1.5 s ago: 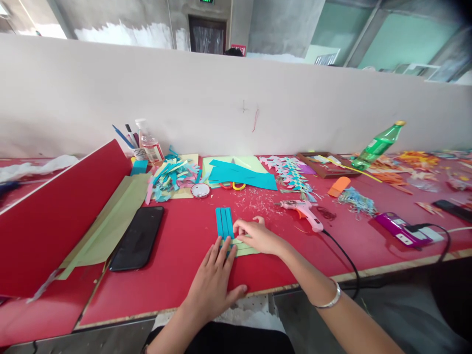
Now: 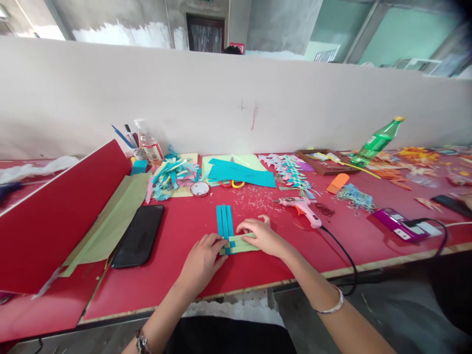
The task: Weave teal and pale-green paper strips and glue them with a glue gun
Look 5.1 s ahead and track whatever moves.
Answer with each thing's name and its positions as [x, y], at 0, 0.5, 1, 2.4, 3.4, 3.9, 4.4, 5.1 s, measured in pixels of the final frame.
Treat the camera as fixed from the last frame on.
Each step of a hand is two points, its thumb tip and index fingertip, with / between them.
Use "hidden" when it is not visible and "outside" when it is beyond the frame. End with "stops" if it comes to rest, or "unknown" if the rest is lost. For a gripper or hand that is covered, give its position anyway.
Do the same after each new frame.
left hand: [224, 253]/[228, 244] [228, 254]/[228, 247] [229, 255]/[229, 242] [225, 254]/[227, 247] [226, 251]/[227, 237] [221, 249]/[224, 233] [220, 251]/[224, 235] [223, 249]/[226, 238]
right hand: [242, 235]/[239, 234] [240, 254]/[236, 249] [240, 253]/[237, 249] [234, 251]/[231, 244] [234, 252]/[231, 243] [229, 248]/[223, 233] [226, 249]/[224, 236] [229, 245]/[225, 230]

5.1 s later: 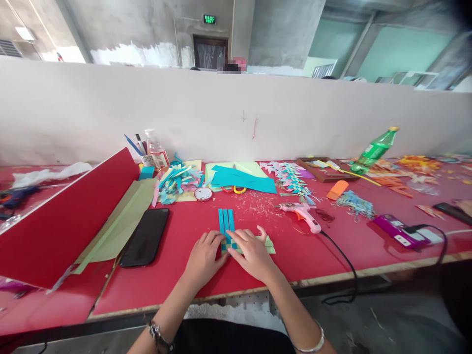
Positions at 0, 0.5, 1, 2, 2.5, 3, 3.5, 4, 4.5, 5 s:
pink hot glue gun: [302, 212] [302, 212] [302, 212] [302, 212] [302, 212] [302, 212] [307, 211] [272, 238] stops
left hand: [225, 251]/[228, 240] [227, 253]/[228, 240] [225, 250]/[228, 240] [226, 261]/[233, 254] [229, 257]/[228, 250] [227, 244]/[222, 252] [225, 242]/[219, 256] stops
right hand: [231, 247]/[227, 232] [252, 251]/[245, 235] [246, 255]/[237, 257] [247, 257]/[237, 253] [248, 245]/[241, 245] [289, 222]/[291, 215] [309, 224]/[314, 216] [273, 257]/[281, 238] [272, 257]/[275, 241] [279, 256]/[279, 243]

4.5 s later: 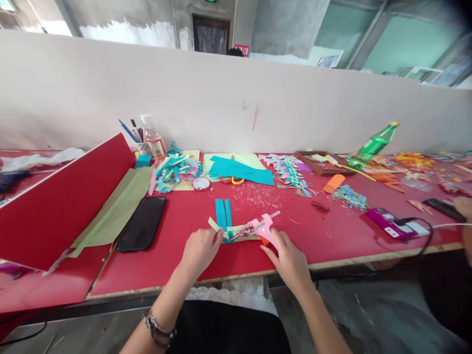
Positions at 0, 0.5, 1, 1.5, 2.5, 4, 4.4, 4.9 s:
pink hot glue gun: [264, 228] [267, 228] [275, 229] [286, 230] [308, 230] [271, 226] [282, 222] [309, 216]
right hand: [266, 244]/[270, 230] [273, 244]/[274, 232] [282, 244]/[282, 232] [292, 245]/[291, 232] [315, 248]/[317, 235] [279, 242]/[280, 227] [288, 241]/[290, 225] [307, 226]/[317, 218]

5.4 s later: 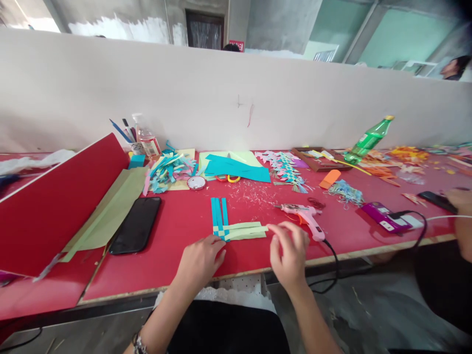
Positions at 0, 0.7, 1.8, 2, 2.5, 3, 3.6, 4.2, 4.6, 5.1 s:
left hand: [221, 250]/[224, 246] [222, 252]/[224, 243] [221, 251]/[224, 243] [221, 251]/[224, 243] [221, 250]/[225, 242] [220, 248]/[224, 239] [219, 236]/[221, 232] [225, 222]/[222, 225] [221, 221]/[216, 230] [216, 221]/[213, 231]
right hand: [278, 238]/[269, 227] [235, 256]/[230, 239] [251, 251]/[252, 238] [256, 249]/[257, 237] [263, 245]/[261, 233] [248, 224]/[240, 218] [242, 217]/[236, 221] [229, 218]/[226, 222] [301, 214]/[316, 208] [304, 226]/[307, 218]

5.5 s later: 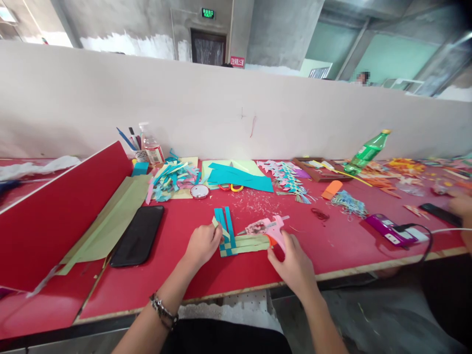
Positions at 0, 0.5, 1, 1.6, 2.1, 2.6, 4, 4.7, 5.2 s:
pink hot glue gun: [272, 228] [265, 229] [270, 229] [285, 228] [298, 229] [313, 220] stops
left hand: [219, 226]/[222, 244] [219, 228]/[223, 244] [219, 228]/[222, 245] [220, 227]/[222, 245] [219, 227]/[223, 245] [219, 226]/[223, 244] [225, 240]/[228, 243] [228, 246]/[229, 241] [229, 246]/[230, 242]
right hand: [274, 248]/[280, 231] [269, 246]/[271, 231] [277, 246]/[277, 232] [293, 244]/[293, 231] [306, 243]/[307, 230] [311, 231]/[320, 224] [251, 250]/[249, 239] [258, 249]/[254, 241] [263, 243]/[260, 237]

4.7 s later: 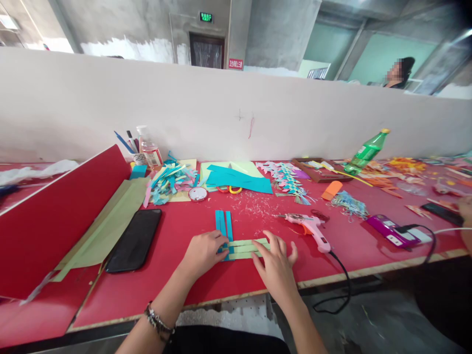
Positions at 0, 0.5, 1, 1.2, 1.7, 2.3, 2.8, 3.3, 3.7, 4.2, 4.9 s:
left hand: [226, 249]/[227, 244] [227, 249]/[228, 245] [226, 249]/[228, 245] [227, 249]/[228, 245] [228, 249]/[228, 246] [227, 249]/[228, 246] [227, 249]/[228, 246] [227, 250]/[228, 245] [219, 230]/[221, 221] [224, 218]/[222, 215] [223, 225]/[222, 215]
right hand: [257, 252]/[252, 244] [262, 246]/[258, 240] [260, 245]/[258, 246] [260, 246]/[259, 246] [259, 247]/[250, 241] [251, 252]/[236, 244] [260, 249]/[255, 247] [263, 249]/[257, 244] [270, 249]/[269, 246] [271, 251]/[269, 249] [242, 259]/[234, 250]

